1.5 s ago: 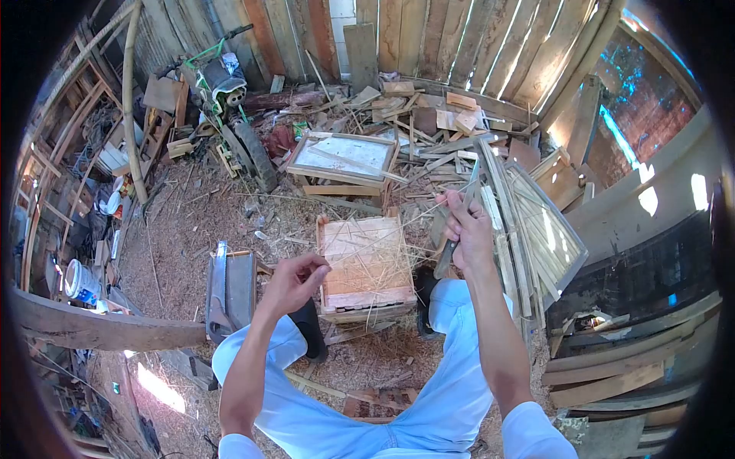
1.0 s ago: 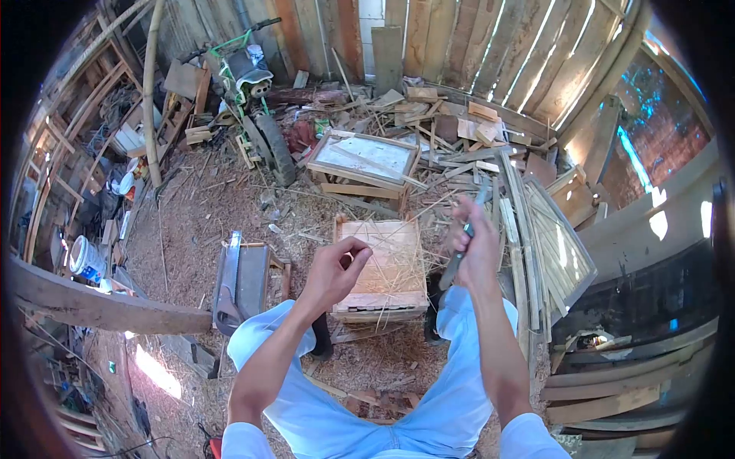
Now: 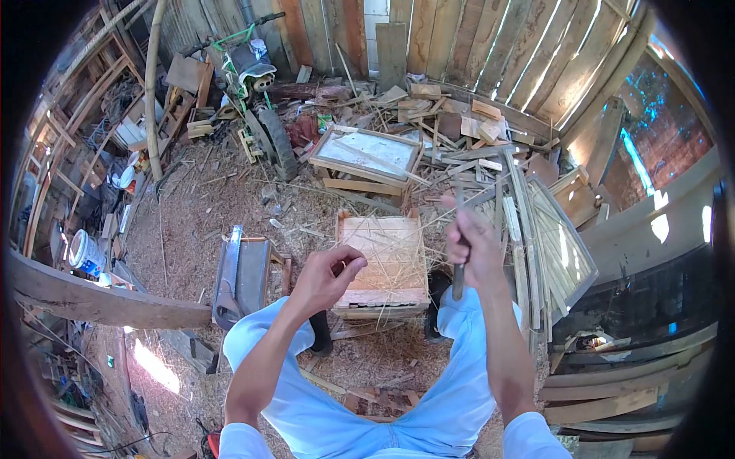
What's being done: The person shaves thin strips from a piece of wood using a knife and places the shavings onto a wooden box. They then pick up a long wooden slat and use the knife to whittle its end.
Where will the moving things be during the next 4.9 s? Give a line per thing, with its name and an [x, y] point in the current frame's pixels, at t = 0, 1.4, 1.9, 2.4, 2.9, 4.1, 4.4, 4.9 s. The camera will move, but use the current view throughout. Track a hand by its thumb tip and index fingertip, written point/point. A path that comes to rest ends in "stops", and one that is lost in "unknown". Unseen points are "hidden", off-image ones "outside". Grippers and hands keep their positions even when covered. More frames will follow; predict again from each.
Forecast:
knife with dark handle: [461, 242] [418, 276] [429, 273] [486, 247] [441, 265] [436, 273] [452, 258] [474, 250]
long thin wooden strip: [425, 226] [454, 232] [458, 228] [450, 235] [452, 224] stops
left hand: [362, 262]/[361, 262] [370, 289]/[373, 280] [368, 288]/[371, 281] [358, 287]/[360, 281] [366, 286]/[372, 278] [361, 286]/[365, 279] [359, 285]/[362, 281] [355, 282]/[358, 277]
right hand: [464, 211]/[447, 202] [417, 272]/[397, 261] [430, 261]/[413, 250] [478, 233]/[465, 216] [439, 254]/[421, 239] [434, 260]/[415, 247] [449, 249]/[430, 235] [473, 231]/[456, 214]

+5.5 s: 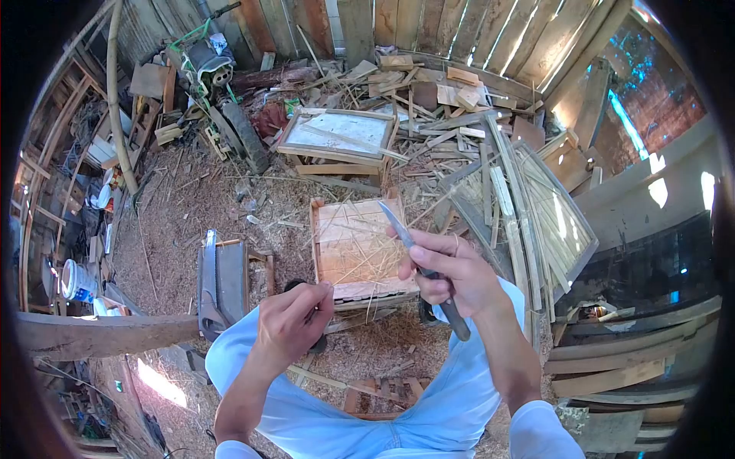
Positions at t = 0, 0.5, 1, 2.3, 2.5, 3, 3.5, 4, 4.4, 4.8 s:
knife with dark handle: [425, 265] [450, 243] [439, 251] [418, 255] [397, 277] [413, 265] [481, 227] [452, 224] [368, 253] [354, 261]
long thin wooden strip: [432, 209] [422, 215] [434, 209] [423, 214] [426, 209] [423, 215] [374, 238] [354, 209] [298, 193] [276, 207]
left hand: [326, 292]/[326, 288] [327, 269]/[327, 263] [340, 282]/[342, 274] [322, 276]/[323, 277] [327, 275]/[328, 273] [319, 280]/[317, 283] [298, 279]/[300, 278] [296, 231]/[304, 230] [313, 218]/[318, 216] [288, 222]/[293, 221]
right hand: [426, 240]/[404, 220] [447, 225]/[428, 203] [432, 235]/[411, 214] [412, 246]/[393, 231] [386, 267]/[365, 251] [405, 254]/[387, 236] [479, 204]/[462, 182] [449, 195]/[441, 177] [344, 243]/[342, 237] [328, 255]/[331, 249]

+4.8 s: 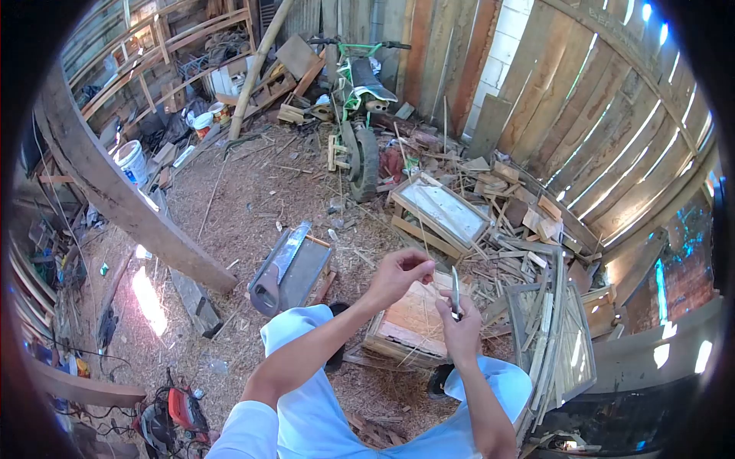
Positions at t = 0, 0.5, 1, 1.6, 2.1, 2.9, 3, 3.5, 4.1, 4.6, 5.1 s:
knife with dark handle: [456, 310] [438, 334] [444, 313] [456, 317] [461, 311] [470, 303] [466, 305] [489, 305] [467, 315] [464, 316] [494, 307]
long thin wooden strip: [426, 247] [402, 248] [411, 251] [389, 238] [415, 225] [453, 248] [473, 246] [505, 271] [495, 280] [496, 279] [496, 286]
left hand: [432, 262]/[433, 263] [400, 233]/[402, 234] [407, 228]/[409, 222] [361, 197]/[364, 194] [435, 266]/[436, 265] [440, 274]/[446, 272] [444, 282]/[450, 281] [447, 294]/[449, 296] [446, 299]/[443, 295] [445, 298]/[445, 294] [438, 299]/[435, 297]
right hand: [443, 297]/[442, 295] [424, 330]/[425, 329] [427, 309]/[426, 311] [439, 316]/[441, 313] [445, 302]/[443, 302] [470, 292]/[470, 271] [469, 294]/[465, 274] [491, 290]/[483, 275] [468, 302]/[457, 288] [464, 305]/[453, 292] [497, 292]/[490, 281]

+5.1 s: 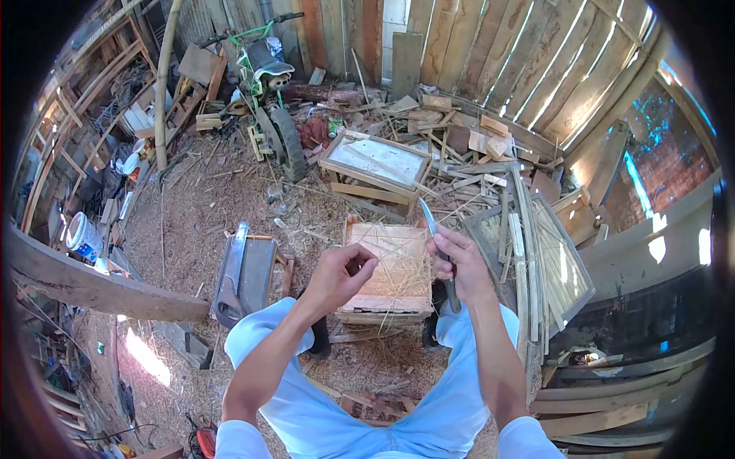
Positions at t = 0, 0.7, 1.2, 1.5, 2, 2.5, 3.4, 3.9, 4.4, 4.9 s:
knife with dark handle: [442, 251] [453, 246] [480, 245] [469, 244] [426, 256] [465, 249] [479, 242] [428, 258] stops
long thin wooden strip: [436, 227] [435, 225] [410, 238] [407, 233] [416, 231] [376, 235] [378, 241] [400, 217] [434, 219] [437, 222]
left hand: [374, 262]/[372, 260] [363, 256]/[362, 255] [343, 258]/[340, 258] [349, 249]/[347, 245] [372, 246]/[372, 239] [342, 243]/[345, 237] [338, 247]/[338, 244] [355, 237]/[352, 235] [378, 247]/[375, 245] [380, 254]/[376, 253]
right hand: [440, 235]/[429, 224] [452, 227]/[441, 216] [482, 220]/[472, 208] [467, 225]/[458, 212] [421, 239]/[409, 229] [465, 227]/[456, 214] [481, 220]/[472, 205] [422, 240]/[414, 230] [420, 234]/[405, 228] [418, 240]/[404, 234]

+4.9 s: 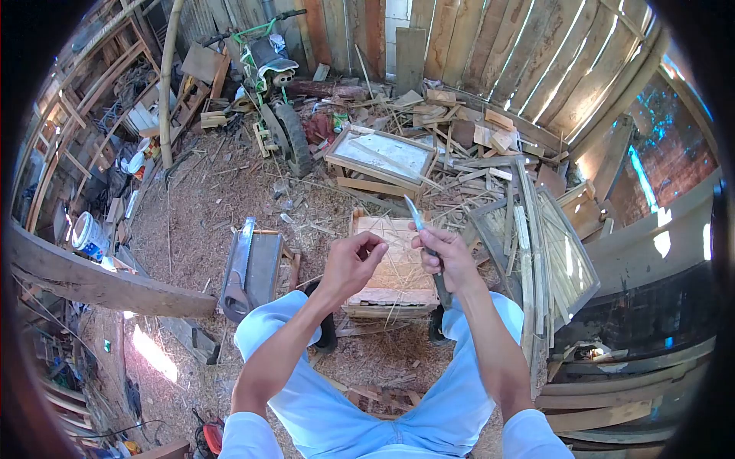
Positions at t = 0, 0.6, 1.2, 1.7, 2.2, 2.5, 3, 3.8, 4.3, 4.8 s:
knife with dark handle: [431, 249] [426, 256] [428, 254] [461, 241] [497, 229] [430, 240] [412, 255] [456, 223] [463, 212] [405, 235]
long thin wooden strip: [442, 213] [440, 217] [436, 219] [412, 234] [344, 203] [326, 163] [312, 173] [346, 211] [386, 193] [413, 188]
left hand: [386, 245]/[382, 244] [383, 245]/[380, 246] [381, 251]/[378, 249] [361, 254]/[358, 253] [318, 230]/[318, 231] [338, 197]/[341, 198] [340, 198]/[342, 196] [271, 205]/[266, 200] [331, 205]/[331, 200] [373, 222]/[372, 217]
right hand: [424, 231]/[410, 226] [423, 237]/[409, 230] [421, 238]/[409, 237] [456, 220]/[445, 216] [499, 210]/[491, 202] [418, 222]/[413, 217] [393, 259]/[396, 251] [447, 213]/[445, 205] [460, 199]/[464, 171] [400, 224]/[394, 207]

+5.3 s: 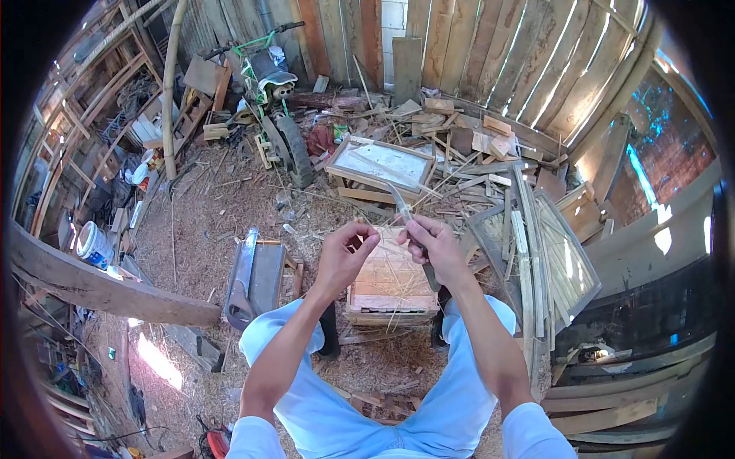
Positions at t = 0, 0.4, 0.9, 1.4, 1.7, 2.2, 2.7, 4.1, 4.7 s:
knife with dark handle: [416, 235] [417, 237] [425, 231] [394, 249] [406, 246] [402, 252] [412, 246] [422, 239] [419, 243]
long thin wooden strip: [419, 202] [404, 200] [389, 199] [412, 203] [412, 208] [410, 218] [405, 216] [392, 221] [385, 222]
left hand: [378, 236]/[375, 233] [369, 229]/[369, 229] [361, 229]/[359, 228] [373, 235]/[371, 232] [376, 237]/[373, 233] [377, 239]/[373, 235] [372, 239]/[370, 235] [362, 234]/[363, 228] [359, 237]/[360, 231]
right hand: [411, 221]/[401, 219] [411, 227]/[404, 211] [420, 225]/[412, 207] [389, 240]/[381, 227] [402, 231]/[391, 229] [397, 238]/[388, 235] [405, 232]/[394, 221] [418, 225]/[408, 216] [415, 226]/[405, 212]

